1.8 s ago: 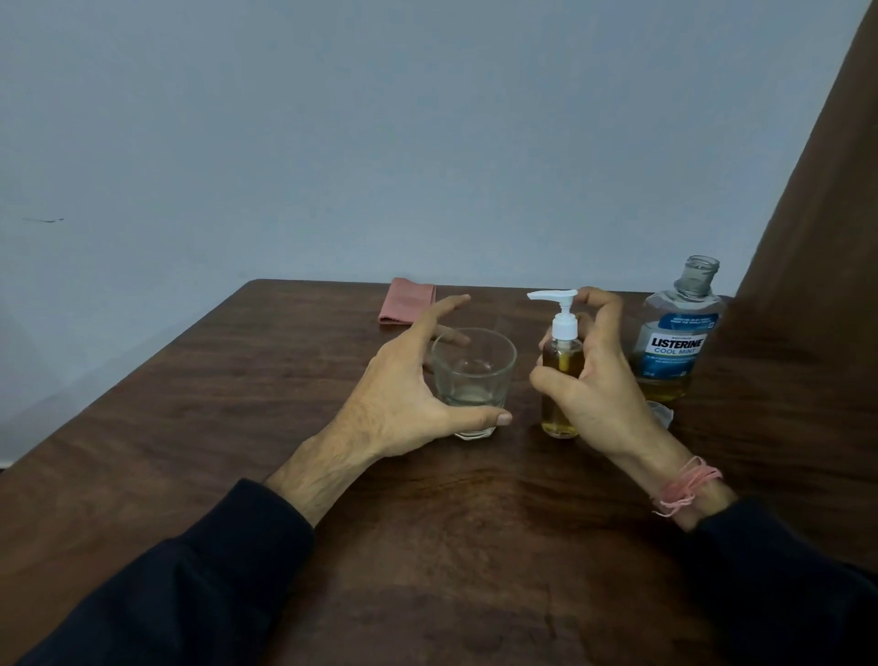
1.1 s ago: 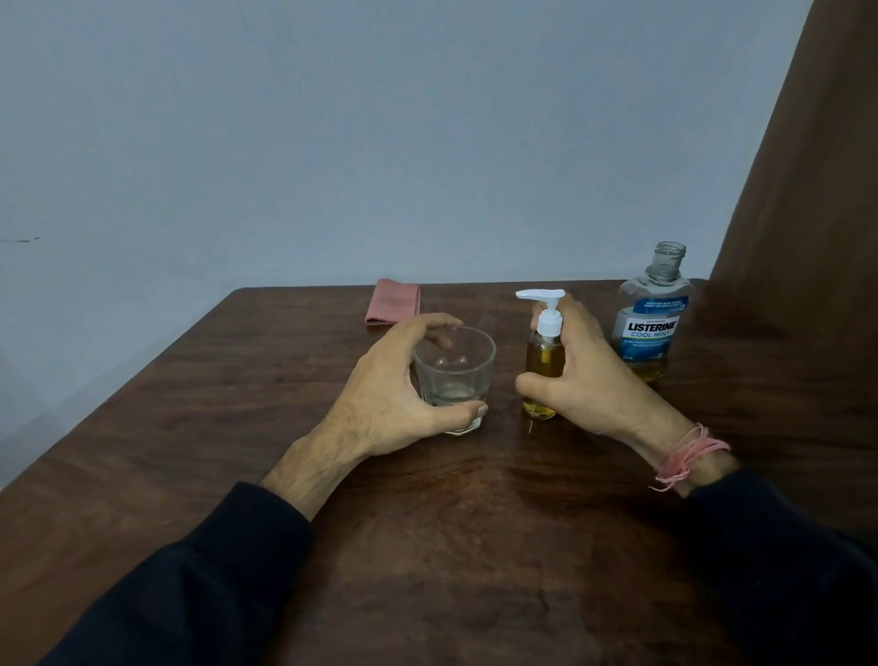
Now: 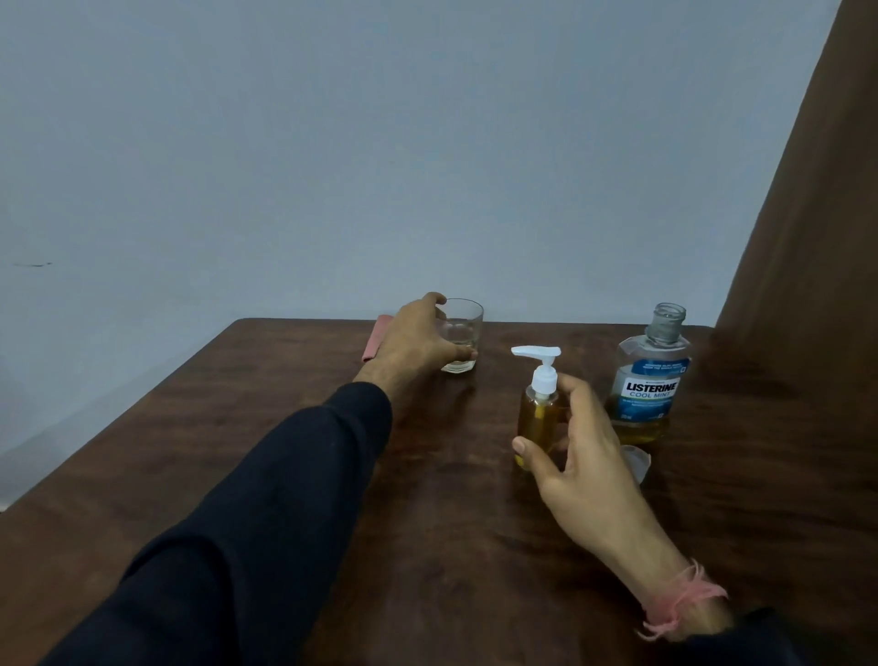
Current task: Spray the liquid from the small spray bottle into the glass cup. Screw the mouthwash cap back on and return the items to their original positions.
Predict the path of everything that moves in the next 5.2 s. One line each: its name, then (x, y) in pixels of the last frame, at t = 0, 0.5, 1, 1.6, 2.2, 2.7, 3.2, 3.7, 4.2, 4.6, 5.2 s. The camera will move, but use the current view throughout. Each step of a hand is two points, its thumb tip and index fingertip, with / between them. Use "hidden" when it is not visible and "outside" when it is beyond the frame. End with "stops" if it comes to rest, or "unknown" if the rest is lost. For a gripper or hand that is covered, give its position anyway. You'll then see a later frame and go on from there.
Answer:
clear drinking glass: (461, 334) (462, 310) stops
small pump spray bottle: (538, 409) (534, 393) (528, 378) (521, 329) (530, 294) (531, 292) (534, 300) stops
left hand: (477, 349)/(442, 293) (477, 326)/(440, 278) (462, 350)/(472, 325) (533, 348)/(517, 325) (536, 315)/(519, 299) (535, 322)/(510, 298) (457, 360)/(457, 350) (434, 357)/(412, 338) (457, 368)/(420, 347) (590, 416)/(575, 368) (646, 411)/(624, 359)
right hand: (515, 440)/(546, 374) (512, 440)/(542, 371) (510, 415)/(536, 365) (518, 389)/(531, 349) (513, 384)/(550, 324) (511, 381)/(546, 327) (500, 391)/(510, 353) (497, 402)/(498, 374) (501, 404)/(499, 381) (586, 437)/(592, 414) (617, 478)/(641, 453)

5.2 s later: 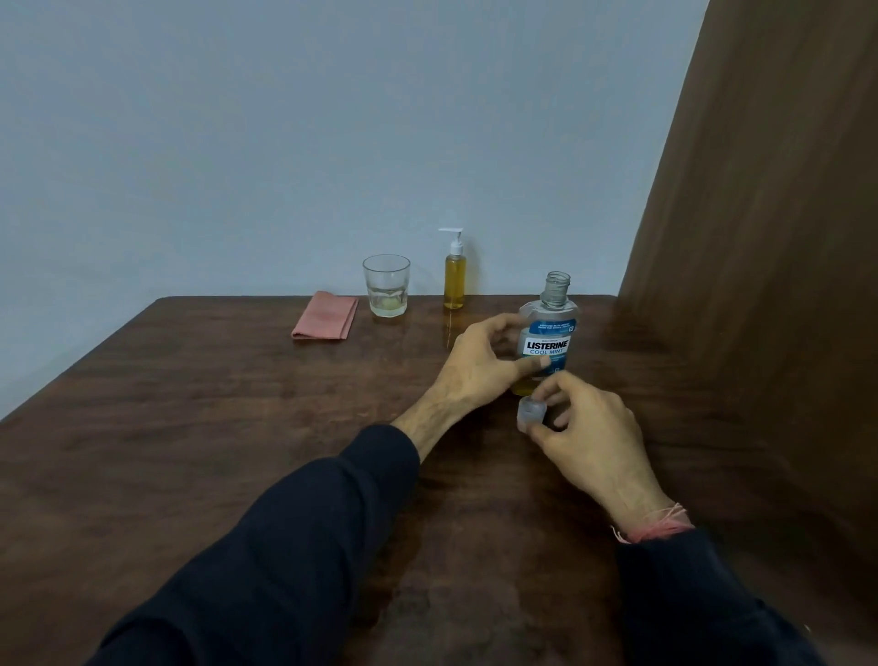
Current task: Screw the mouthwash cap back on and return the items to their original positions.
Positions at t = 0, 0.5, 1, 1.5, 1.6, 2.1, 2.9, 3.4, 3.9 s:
Listerine mouthwash bottle: (546, 341) (458, 350) (410, 356) (410, 355) (409, 356) (410, 356) (408, 357) (408, 355) (424, 343)
translucent mouthwash cap: (531, 413) (523, 345) (432, 270) (431, 266) (428, 282) (426, 289) (426, 289) (427, 289) (522, 222)
left hand: (544, 366)/(529, 323) (455, 370)/(443, 334) (411, 375)/(400, 334) (412, 373)/(400, 332) (411, 373)/(400, 331) (409, 374)/(399, 331) (409, 373)/(400, 334) (410, 374)/(400, 333) (429, 367)/(416, 335)
right hand: (518, 423)/(537, 400) (500, 361)/(518, 325) (414, 290)/(409, 248) (428, 279)/(400, 251) (425, 287)/(391, 267) (398, 294)/(398, 285) (394, 302)/(398, 281) (390, 301)/(405, 277) (453, 367)/(442, 345)

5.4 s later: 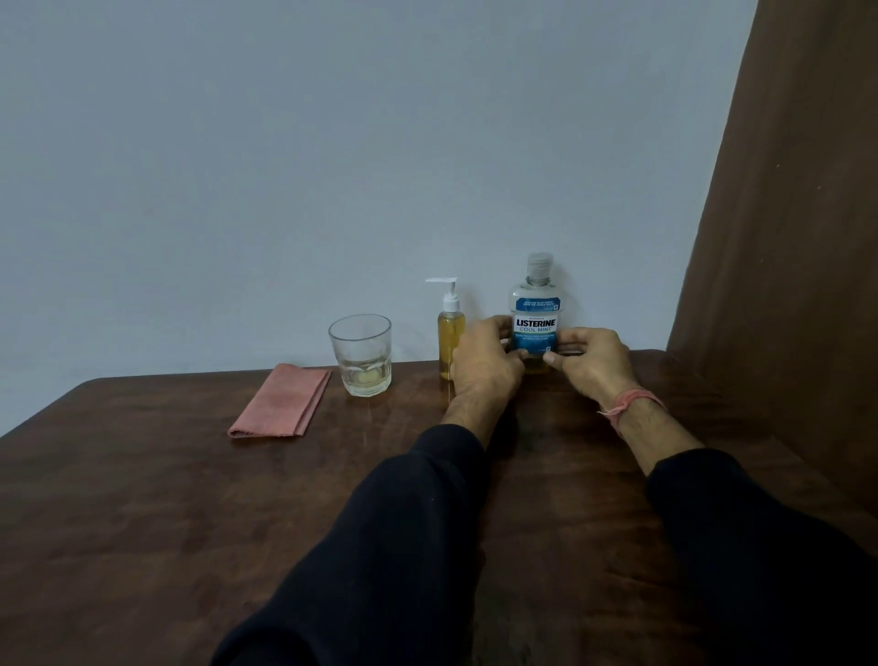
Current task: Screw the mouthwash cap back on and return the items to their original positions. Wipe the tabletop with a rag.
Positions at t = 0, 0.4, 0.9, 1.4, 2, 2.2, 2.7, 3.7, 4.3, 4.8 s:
folded pink cloth: (281, 401) (281, 401) (287, 395) (282, 442) (336, 457) (357, 478) (387, 588) outside outside outside
left hand: (521, 354)/(511, 317) (509, 392)/(499, 366) (288, 413)/(260, 408) (281, 478)/(242, 499) (307, 439)/(311, 431) (307, 453)/(322, 461) (354, 593)/(369, 558) (229, 519)/(209, 580) (251, 535)/(235, 591) (262, 549)/(247, 604)
right hand: (547, 357)/(554, 335) (553, 376)/(568, 356) (472, 428)/(476, 418) (294, 553)/(286, 460) (333, 473)/(372, 434) (369, 469)/(395, 452) (313, 631)/(388, 477) outside outside outside

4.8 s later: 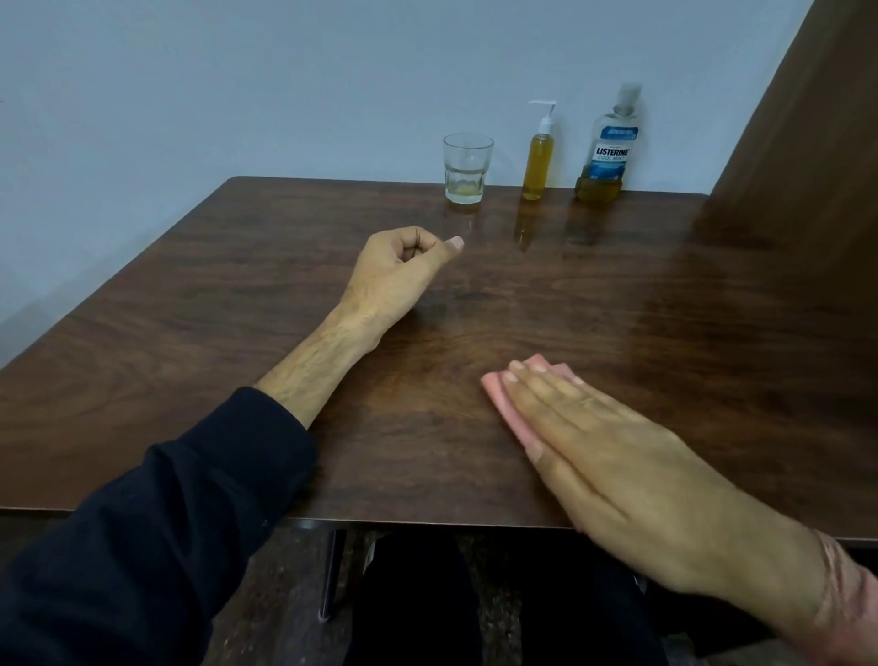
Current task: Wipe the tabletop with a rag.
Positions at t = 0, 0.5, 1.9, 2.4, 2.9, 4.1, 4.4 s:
folded pink cloth: (510, 405) (432, 416) hidden hidden (460, 223) (514, 264) (653, 272)
left hand: (456, 242)/(443, 274) (447, 224)/(441, 259) (408, 260)/(391, 255) (364, 262)/(374, 248) (372, 266)/(402, 249) stops
right hand: (540, 443)/(505, 373) (472, 436)/(436, 370) unknown

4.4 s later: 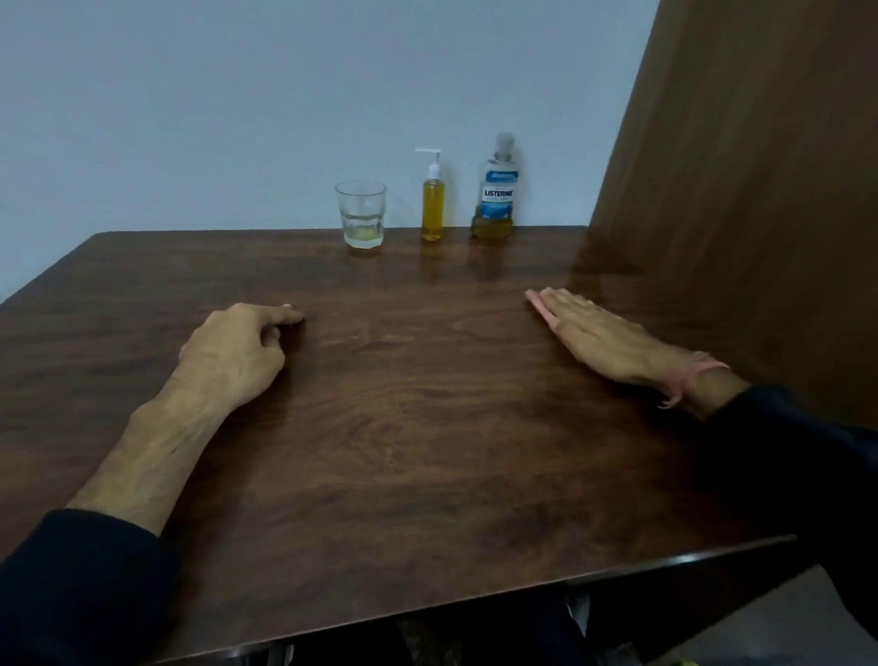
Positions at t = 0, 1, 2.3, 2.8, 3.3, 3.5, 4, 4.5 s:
folded pink cloth: (540, 308) (510, 470) (288, 443) (582, 340) (498, 272) (451, 276) (279, 521) (408, 331)
left hand: (267, 324)/(300, 303) (273, 327)/(301, 309) (285, 288)/(304, 321) (291, 289)/(307, 320) (299, 281)/(314, 310) (298, 279)/(312, 307) (264, 259)/(326, 299) (361, 304)/(374, 305)
right hand: (554, 320)/(535, 286) (552, 514)/(505, 438) (318, 470)/(285, 409) (597, 349)/(574, 315) (496, 282)/(498, 260) (447, 291)/(443, 268) (327, 561)/(256, 489) (417, 289)/(385, 290)

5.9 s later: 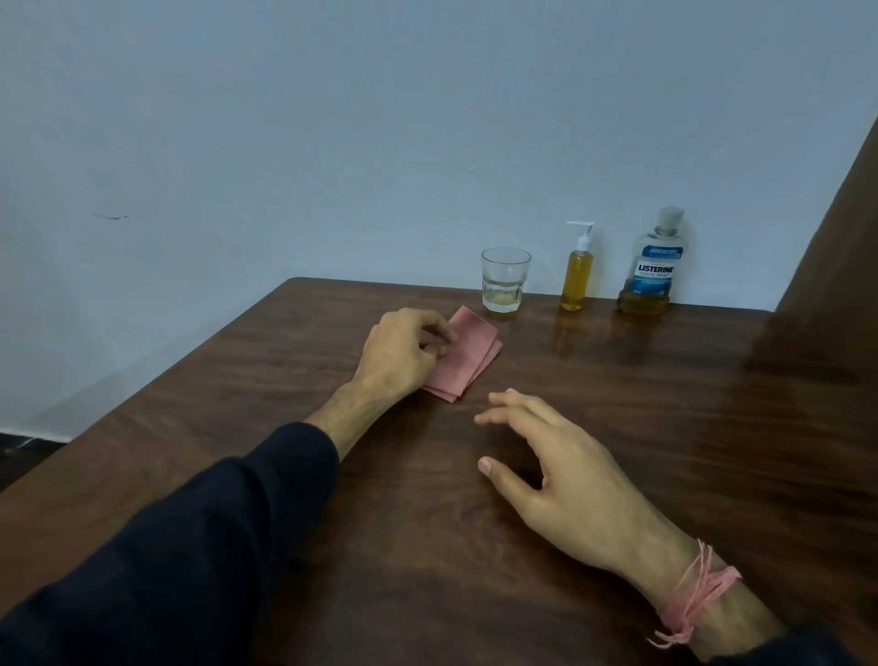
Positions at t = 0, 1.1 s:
folded pink cloth: (464, 353) (452, 309)
left hand: (436, 344)/(453, 333) (441, 295)/(434, 286)
right hand: (481, 462)/(473, 412) (496, 434)/(498, 414)

